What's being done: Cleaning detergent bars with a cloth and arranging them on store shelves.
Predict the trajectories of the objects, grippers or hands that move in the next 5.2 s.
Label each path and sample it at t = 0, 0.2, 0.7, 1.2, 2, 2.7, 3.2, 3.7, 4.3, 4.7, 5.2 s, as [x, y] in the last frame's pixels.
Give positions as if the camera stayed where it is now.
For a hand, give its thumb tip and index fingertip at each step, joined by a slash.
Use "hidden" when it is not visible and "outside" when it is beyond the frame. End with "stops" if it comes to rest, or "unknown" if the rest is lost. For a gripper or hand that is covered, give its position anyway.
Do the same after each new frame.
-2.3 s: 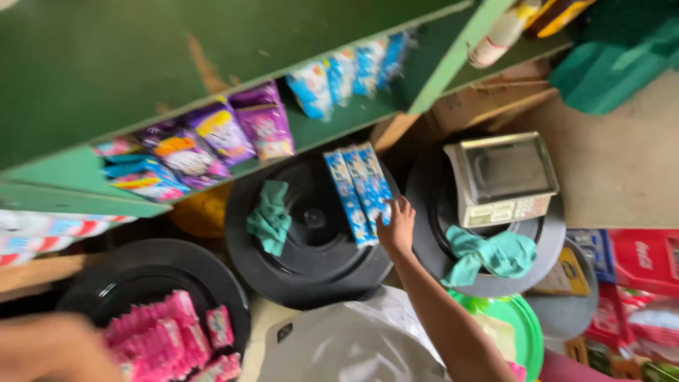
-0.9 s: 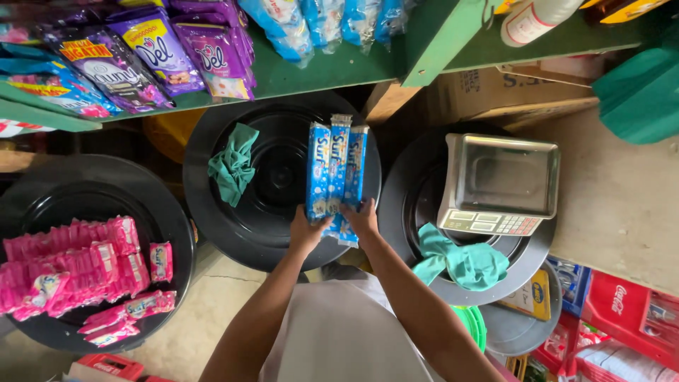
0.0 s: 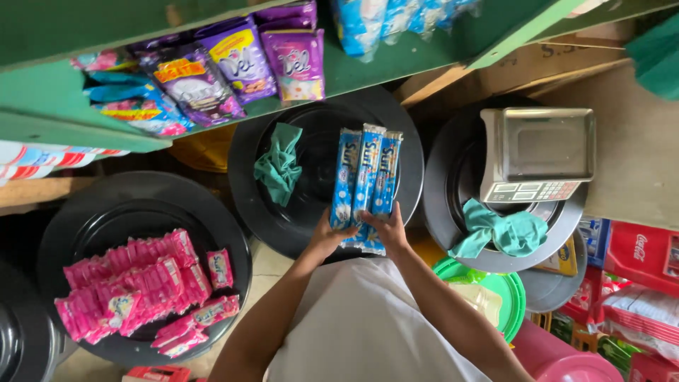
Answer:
blue Surf detergent bar: [387, 180] [368, 177] [366, 176] [376, 206] outside outside outside [28, 375] outside outside outside
green cleaning cloth: [279, 163] [279, 163] [279, 163] [279, 163] [279, 163] [279, 163] [279, 163] [217, 212] outside outside outside
bundle of blue Surf detergent bars: [362, 186] [344, 183] [341, 183] [334, 179] stops
left hand: [357, 229]/[347, 206] [339, 227]/[329, 206] [331, 227]/[309, 202] [330, 246]/[317, 232] [127, 374]/[147, 358] outside outside outside/[21, 318] outside outside outside
right hand: [364, 213]/[376, 199] [345, 211]/[359, 198] [357, 210]/[373, 194] [380, 217]/[372, 215] outside outside [210, 214]/[204, 206] [205, 216]/[213, 199] outside outside outside

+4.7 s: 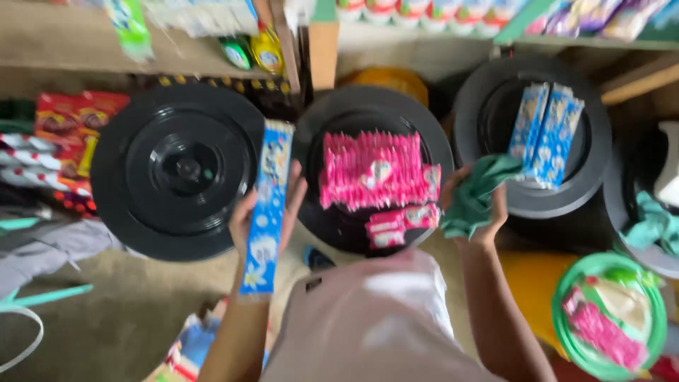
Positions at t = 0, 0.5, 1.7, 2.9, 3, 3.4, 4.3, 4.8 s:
blue Surf detergent bar: [267, 208] [326, 253] [340, 243] [309, 169] [312, 168] [342, 166] [380, 161] [395, 139]
green cleaning cloth: [476, 194] [371, 290] [349, 174] [316, 246] [314, 250] [351, 264] [379, 161] [398, 139]
left hand: [254, 195]/[282, 162] [320, 236]/[338, 232] [327, 201]/[358, 180] [307, 151]/[301, 134] [309, 151]/[303, 131] [316, 140]/[332, 127] [346, 143]/[382, 131] [362, 117]/[404, 111]
right hand: [499, 178]/[463, 175] [367, 278]/[358, 268] [364, 187]/[357, 165] [291, 253]/[316, 235] [303, 244]/[317, 238] [351, 243]/[344, 241] [389, 183]/[375, 164] [391, 166]/[398, 133]

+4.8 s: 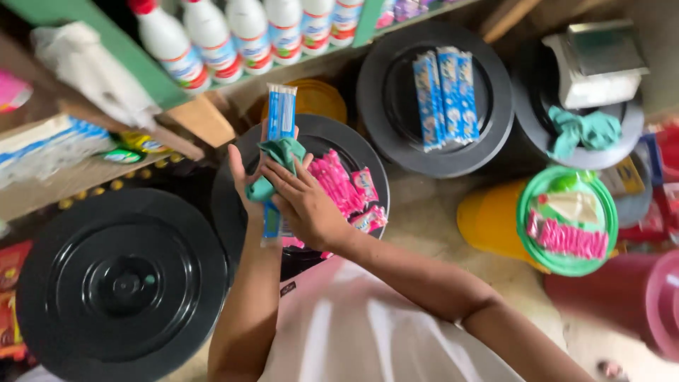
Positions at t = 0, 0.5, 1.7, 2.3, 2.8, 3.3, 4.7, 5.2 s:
blue Surf detergent bar: [279, 159] [369, 146] [282, 164] [278, 158] [291, 154] [321, 99] outside outside
green cleaning cloth: [276, 164] [365, 167] [340, 204] [312, 176] [345, 199] [384, 212] outside outside
left hand: [234, 153]/[276, 127] [334, 127]/[373, 121] [264, 141]/[266, 133] [252, 164]/[261, 164] [279, 166]/[264, 144] [333, 133]/[249, 45] outside outside
right hand: [279, 195]/[269, 161] [348, 197]/[353, 163] [300, 213]/[315, 193] [289, 168]/[302, 170] [335, 180]/[341, 190] [383, 191]/[380, 204] outside outside

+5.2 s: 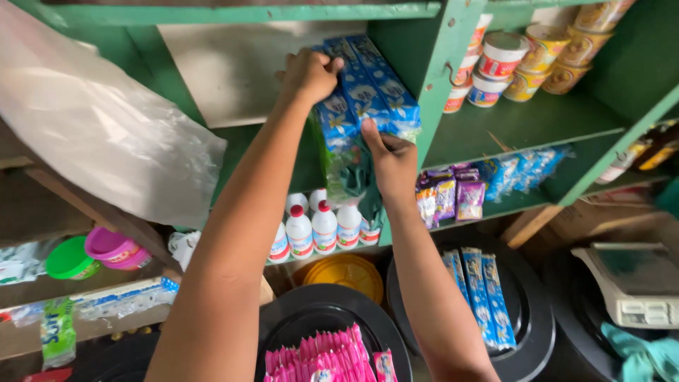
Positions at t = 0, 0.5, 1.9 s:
green cleaning cloth: [363, 184] [379, 320] [447, 340]
right hand: [366, 121]/[359, 150] [388, 278]/[380, 290] [456, 316]/[458, 324]

